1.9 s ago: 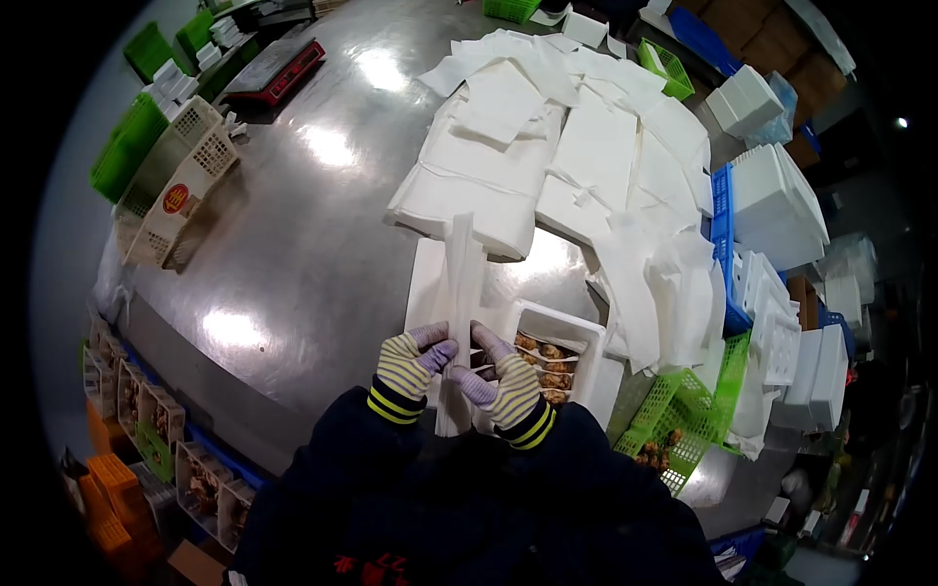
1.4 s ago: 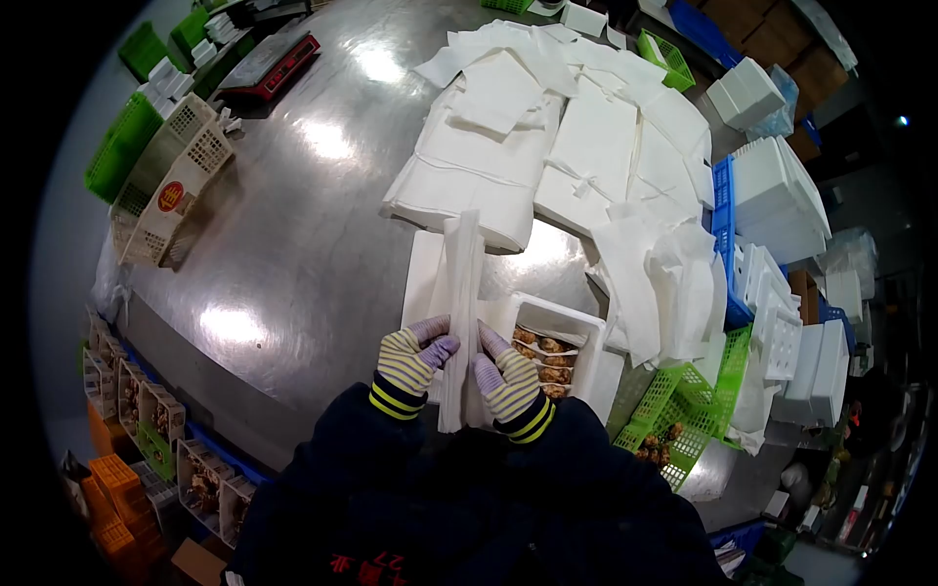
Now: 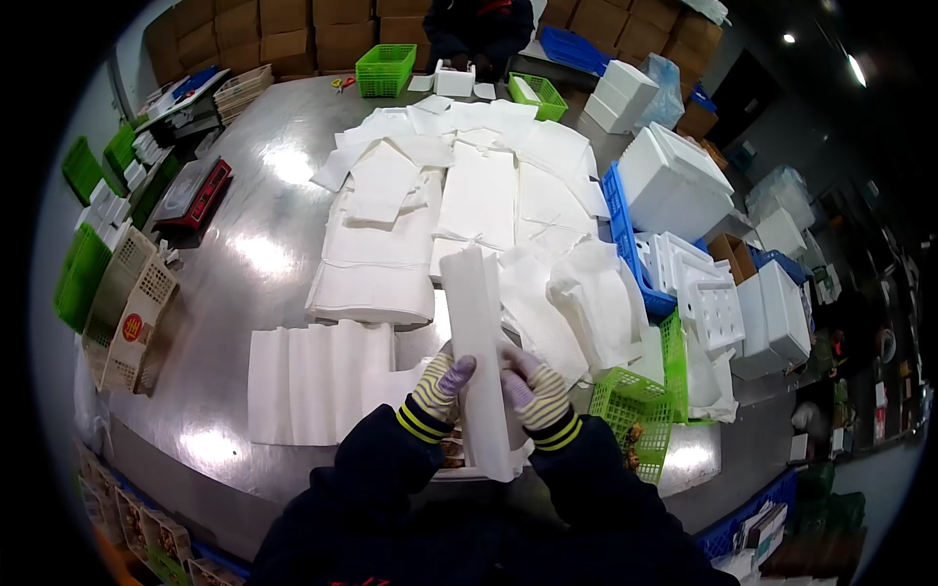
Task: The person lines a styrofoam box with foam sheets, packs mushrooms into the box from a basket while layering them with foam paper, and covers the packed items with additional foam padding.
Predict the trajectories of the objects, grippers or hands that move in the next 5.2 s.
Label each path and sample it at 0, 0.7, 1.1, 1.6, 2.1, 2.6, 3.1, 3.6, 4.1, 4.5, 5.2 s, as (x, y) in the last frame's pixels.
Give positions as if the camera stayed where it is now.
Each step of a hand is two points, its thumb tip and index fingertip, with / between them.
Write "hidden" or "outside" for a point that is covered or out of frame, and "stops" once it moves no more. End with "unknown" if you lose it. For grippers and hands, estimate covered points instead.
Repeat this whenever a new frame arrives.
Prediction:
folded white foam strip: (479, 359) (460, 365) (441, 378) (465, 434) (461, 415) (467, 414) (468, 422) stops
left hand: (472, 358)/(494, 344) (468, 376)/(441, 347) (451, 374)/(453, 365) (469, 426)/(482, 408) (461, 409)/(451, 380) (464, 433)/(463, 398) (465, 412)/(467, 382) (457, 467)/(456, 421) (401, 305)/(395, 293) (401, 284)/(399, 281) (414, 330)/(417, 299)
right hand: (506, 376)/(501, 347) (461, 404)/(464, 373) (464, 411)/(458, 389) (470, 420)/(458, 406) (461, 456)/(467, 438) (472, 455)/(476, 425) (465, 463)/(460, 451) (500, 436)/(487, 422) (499, 395)/(487, 381) (496, 394)/(488, 381) (491, 393)/(485, 380)

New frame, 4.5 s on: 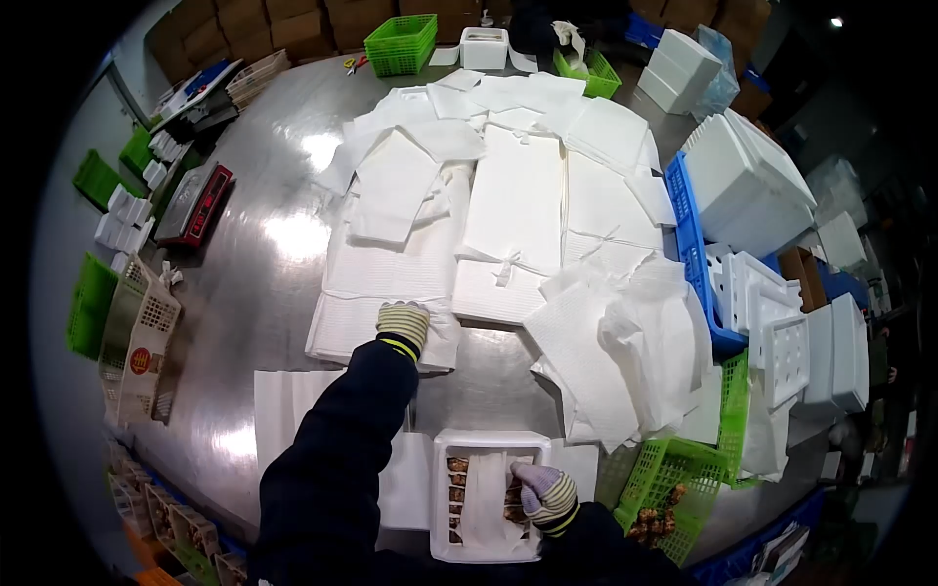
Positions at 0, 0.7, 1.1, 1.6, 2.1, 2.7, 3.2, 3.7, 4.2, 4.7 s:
bunch of loose white foam sheets: (399, 173) (399, 173) (399, 173) (399, 173) (400, 158) (385, 217) (378, 251) (371, 257) (408, 244) (380, 243)
left hand: (417, 320)/(415, 314) (433, 379)/(436, 342) (431, 362)/(429, 353) (395, 285)/(377, 241) (389, 206)/(392, 187) (390, 300)/(395, 274) (400, 336)/(403, 313) (406, 337)/(402, 308) (403, 338)/(401, 309) (386, 313)/(384, 287)
right hand: (522, 488)/(515, 468) (517, 481)/(512, 463) (515, 481)/(511, 463) (520, 483)/(512, 465) (523, 483)/(516, 466) (513, 471)/(498, 452) (432, 222)/(425, 237) (356, 193)/(339, 161) (443, 144)/(471, 130) (419, 283)/(436, 303)

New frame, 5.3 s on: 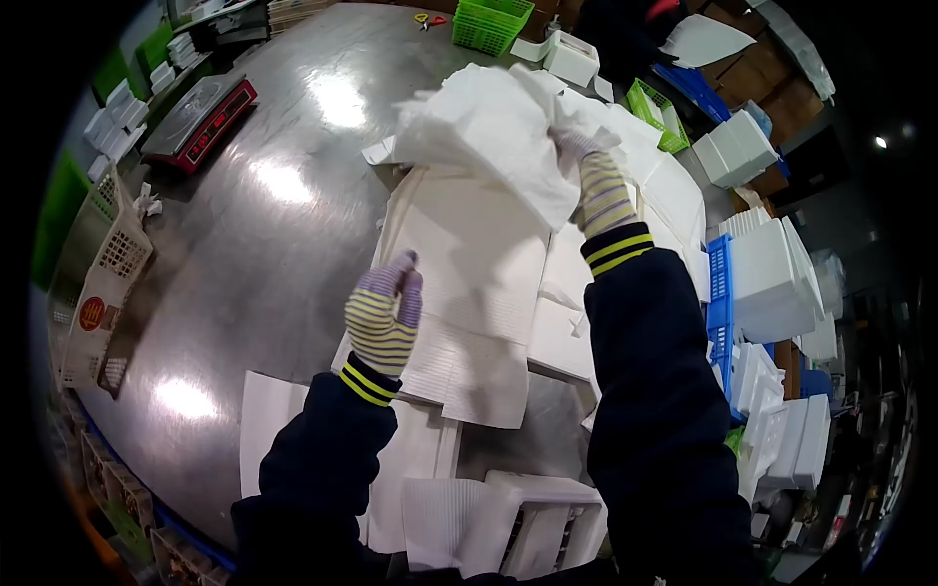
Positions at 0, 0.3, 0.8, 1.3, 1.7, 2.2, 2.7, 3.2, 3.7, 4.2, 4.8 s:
bunch of loose white foam sheets: (484, 139) (477, 190) (472, 264) (464, 259) (451, 277) (440, 231) (446, 228) (444, 217) (499, 210) (502, 205) (494, 206)
left hand: (429, 294)/(423, 271) (437, 340)/(437, 324) (456, 286)/(447, 283) (453, 349)/(457, 324) (438, 399)/(441, 362) (410, 208)/(394, 185) (388, 204)/(382, 195) (409, 203)/(396, 193) (483, 206)/(492, 191) (462, 232)/(443, 190) (499, 241)/(500, 214)
right hand: (548, 117)/(545, 134) (524, 212)/(513, 213) (470, 316)/(466, 311) (484, 326)/(480, 317) (501, 243)/(539, 230) (440, 181)/(451, 156) (505, 174)/(530, 174) (500, 167)/(512, 148) (525, 186)/(527, 180) (531, 192)/(524, 196) (497, 217)/(490, 193)

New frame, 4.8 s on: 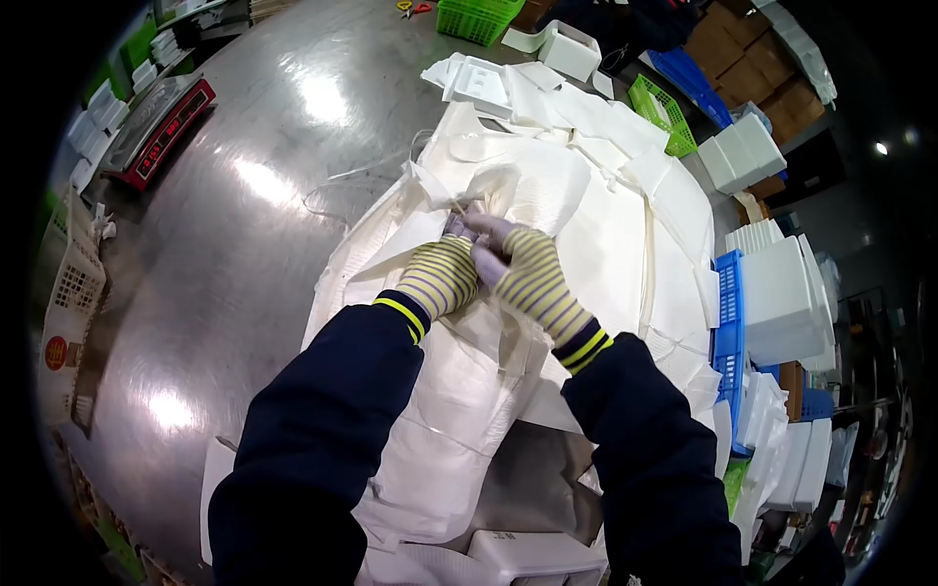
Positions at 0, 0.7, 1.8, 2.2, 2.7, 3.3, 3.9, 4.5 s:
bunch of loose white foam sheets: (476, 242) (476, 256) (457, 265) (453, 283) stops
long white foam sheet: hidden hidden hidden (438, 380) (443, 371) outside outside outside
left hand: (484, 274)/(486, 238) (475, 244)/(503, 227) (442, 367)/(434, 303) (341, 346)/(342, 312) (373, 427)/(374, 395) (369, 420)/(374, 394) outside outside
right hand: (481, 251)/(472, 218) (476, 243)/(486, 182) (461, 344)/(468, 293) (473, 398)/(469, 372) (413, 444)/(412, 430) outside outside outside

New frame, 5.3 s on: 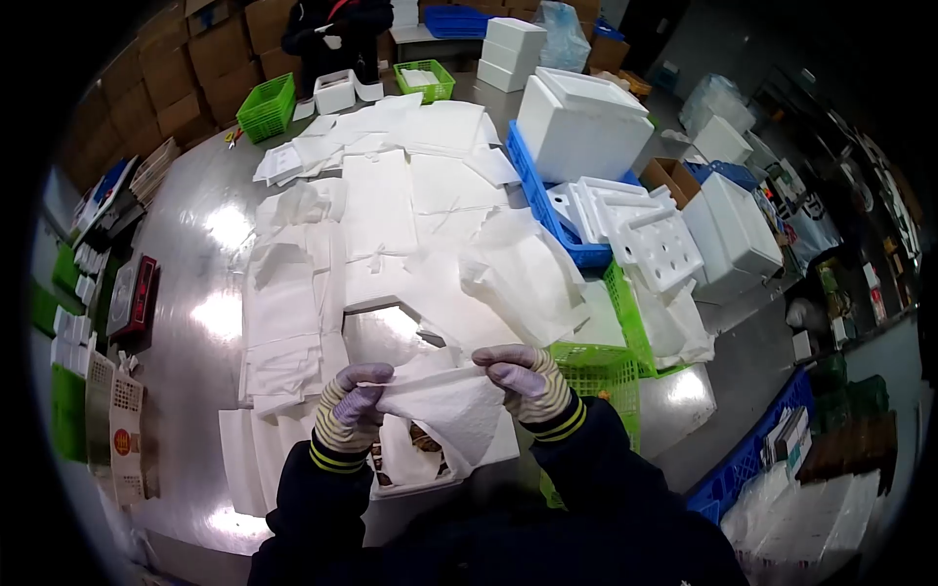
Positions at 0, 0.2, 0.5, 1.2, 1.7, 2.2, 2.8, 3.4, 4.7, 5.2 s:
long white foam sheet: (440, 401) (426, 389) (374, 284) (390, 410) (395, 404) (392, 382) (391, 393) (398, 404) stops
left hand: (367, 387)/(379, 374) (352, 370)/(367, 362) (316, 247)/(311, 215) (388, 489)/(393, 480) (428, 492)/(425, 471) (428, 492)/(428, 473) (427, 495)/(424, 479) (411, 496)/(410, 481) (391, 485)/(388, 462) (399, 484)/(407, 468)
right hand: (494, 374)/(480, 359) (478, 366)/(459, 358) (409, 235)/(405, 221) (448, 474)/(444, 471) (426, 462)/(429, 456) (356, 319)/(353, 285) (383, 443)/(376, 409) (444, 491)/(434, 477) (400, 473)/(396, 464) (575, 437)/(576, 423)

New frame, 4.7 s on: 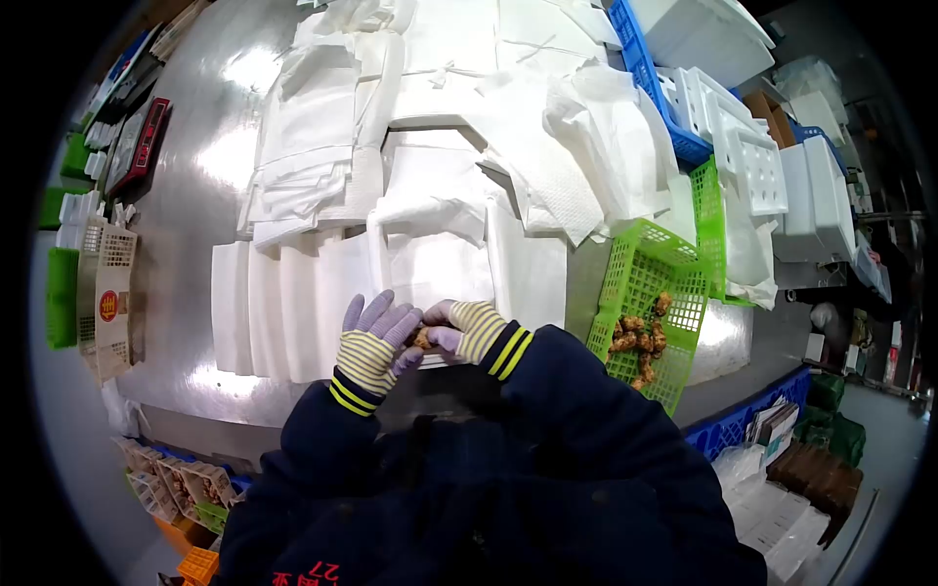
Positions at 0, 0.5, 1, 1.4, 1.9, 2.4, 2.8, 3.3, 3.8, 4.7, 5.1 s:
brown mushroom: hidden hidden (636, 324) (528, 320) (466, 339) stops
left hand: (413, 349)/(417, 317) (422, 349)/(437, 329) (404, 340)/(420, 317) (421, 348)/(433, 324) (424, 351)/(434, 334) (423, 353)/(437, 334) (401, 301)/(399, 269) (412, 299)/(376, 248) (390, 310)/(398, 291) (411, 332)/(397, 317) (437, 341)/(441, 322)
right hand: (428, 334)/(424, 321) (634, 336)/(638, 321) (630, 348)/(630, 336) (533, 343)/(531, 311) (481, 346)/(475, 324) (470, 349)/(470, 329) (473, 224)/(485, 211) (498, 231)/(494, 222) (473, 319)/(489, 279) (480, 323)/(491, 313) (479, 322)/(492, 301)

